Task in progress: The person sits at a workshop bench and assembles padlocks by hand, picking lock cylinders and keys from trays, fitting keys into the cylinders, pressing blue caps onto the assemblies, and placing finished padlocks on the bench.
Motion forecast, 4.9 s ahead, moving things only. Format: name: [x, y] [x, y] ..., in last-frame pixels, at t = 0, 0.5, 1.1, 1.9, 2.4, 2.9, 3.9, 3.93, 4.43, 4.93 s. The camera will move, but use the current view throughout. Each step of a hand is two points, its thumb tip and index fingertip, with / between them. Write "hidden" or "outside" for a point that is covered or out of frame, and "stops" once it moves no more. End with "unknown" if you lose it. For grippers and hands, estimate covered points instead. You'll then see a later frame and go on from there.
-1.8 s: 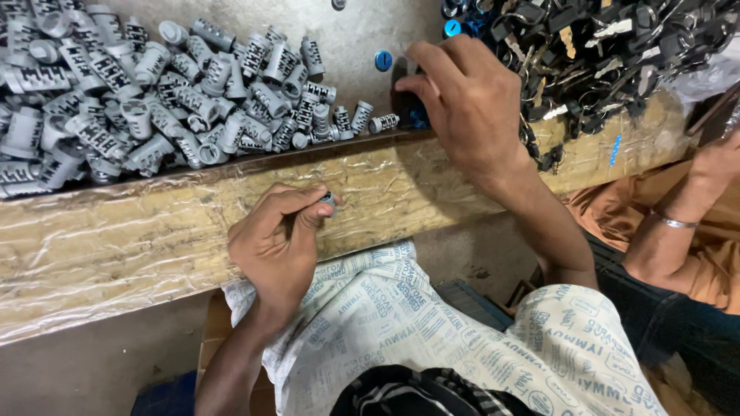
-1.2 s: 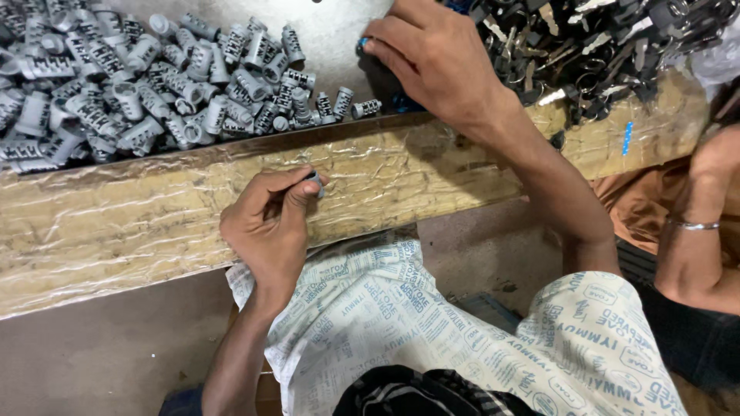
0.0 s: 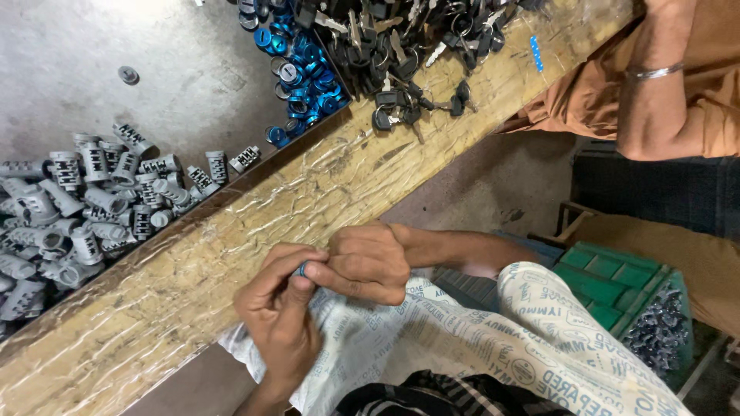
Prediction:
grey lock cylinder: [301, 273] hidden hidden hidden hidden [177, 266] [167, 267] stops
blue lock cap: [301, 269] [243, 249] [242, 248] [213, 246] [230, 247] [217, 249] [187, 256] stops
bunch of black-headed keys: hidden hidden [490, 79] [298, 156] [311, 155] [256, 202] stops
grey lock cylinder: [128, 75] [128, 75] [128, 75] [128, 75] [128, 75] [128, 75] [128, 75] [128, 75] [160, 95] hidden
left hand: [313, 258]/[317, 242] [246, 242]/[246, 233] [245, 242]/[248, 236] [232, 241]/[235, 227] [234, 251]/[226, 230] [227, 258]/[215, 231] [234, 258]/[242, 251] [228, 257]/[235, 251] [180, 254]/[179, 251] [192, 258]/[186, 257]

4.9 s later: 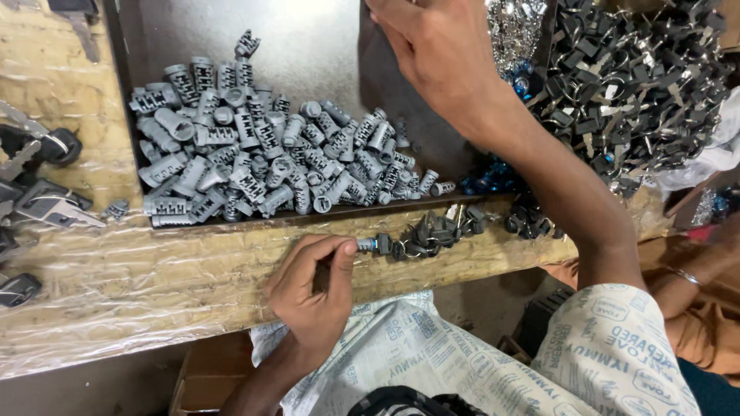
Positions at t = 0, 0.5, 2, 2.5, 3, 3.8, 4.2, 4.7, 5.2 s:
left hand: [350, 242]/[344, 239] [336, 247]/[341, 247] [355, 232]/[358, 236] [363, 237]/[360, 240] [361, 232]/[358, 234] [408, 222]/[415, 213] [392, 234]/[395, 226] [379, 240]/[387, 234] [351, 230]/[353, 236]
right hand: [381, 20]/[380, 14] [411, 88]/[409, 85] [364, 69]/[359, 65] outside unknown

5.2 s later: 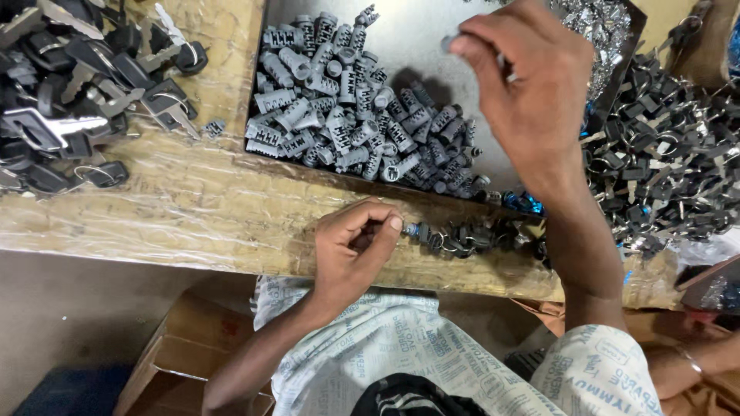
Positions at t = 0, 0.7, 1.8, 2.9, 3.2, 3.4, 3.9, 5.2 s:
grey lock cylinder: [449, 45] [437, 259] [437, 274] [394, 241] [389, 236] [384, 227] [434, 270] hidden
blue lock cap: hidden hidden hidden [505, 149] [499, 138] [498, 141] [442, 268] [382, 232]
left hand: [396, 219]/[396, 226] [424, 252]/[427, 261] [448, 281]/[447, 266] [395, 238]/[395, 225] [391, 234]/[390, 222] [385, 223]/[383, 212] [433, 270]/[434, 259] [382, 235]/[381, 225]
right hand: [441, 54]/[450, 46] [439, 267]/[450, 245] [439, 271]/[454, 269] [528, 131]/[534, 146] [504, 150]/[513, 138] [499, 158]/[519, 143] [448, 273]/[460, 267] [445, 261]/[432, 230]

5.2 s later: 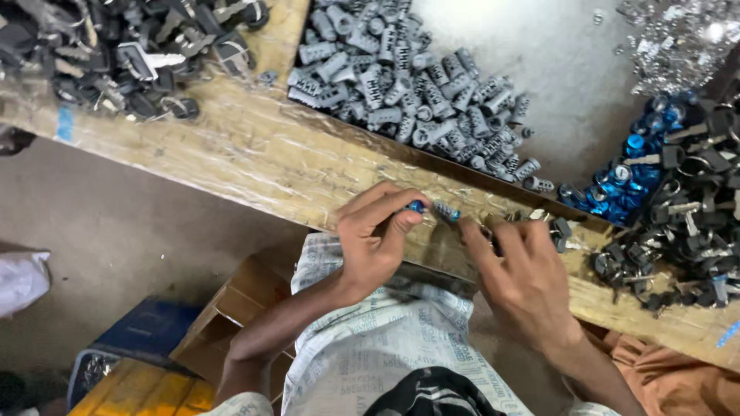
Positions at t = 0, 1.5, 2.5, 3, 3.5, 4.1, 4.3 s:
grey lock cylinder: [444, 210] [499, 209] [455, 182] stops
bunch of black-headed keys: [520, 231] [513, 230] [502, 224] [502, 220] stops
blue lock cap: [416, 207] [472, 225] [444, 226] [440, 220] [440, 202] stops
left hand: [415, 209]/[416, 200] [452, 230]/[471, 214] [447, 235]/[447, 216] [426, 227]/[444, 208] [405, 210]/[406, 197] [432, 231]/[444, 230] [425, 222]/[436, 217]
right hand: [482, 252]/[469, 212] [482, 228]/[503, 224] [528, 245]/[533, 229] [462, 231]/[458, 211] outside [460, 239]/[465, 225] [477, 203]/[475, 192]

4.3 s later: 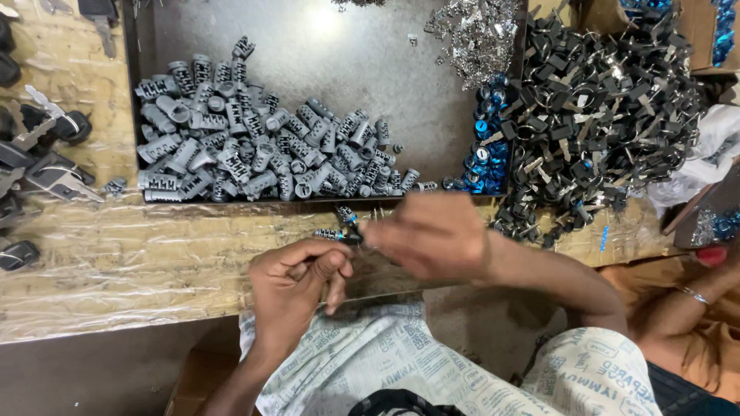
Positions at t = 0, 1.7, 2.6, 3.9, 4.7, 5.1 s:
left hand: [337, 255]/[345, 246] [376, 259]/[376, 258] [328, 226]/[328, 226] [324, 225]/[328, 226] [327, 219]/[332, 222] [320, 218]/[327, 220]
right hand: [371, 224]/[365, 216] [390, 258]/[390, 256] outside unknown

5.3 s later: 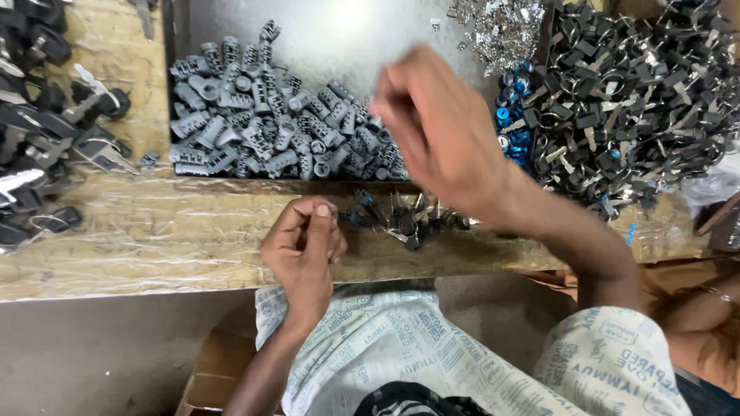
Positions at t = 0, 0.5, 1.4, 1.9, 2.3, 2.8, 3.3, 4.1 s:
grey lock cylinder: [442, 174] [442, 174] [442, 174] [442, 174] [442, 174] [452, 147] [405, 254] [397, 265]
left hand: [323, 208]/[334, 211] [384, 244]/[394, 243] [383, 252]/[393, 252] [391, 257]/[397, 254] [362, 247]/[369, 241] [355, 232]/[366, 241] [385, 247]/[389, 253] [385, 260]/[381, 258]
right hand: [370, 101]/[381, 97] [405, 243]/[419, 240] [403, 252]/[416, 252] [395, 264]/[405, 248] [450, 196]/[448, 187] [452, 151]/[452, 128] [403, 263]/[410, 241] [398, 273]/[407, 254]

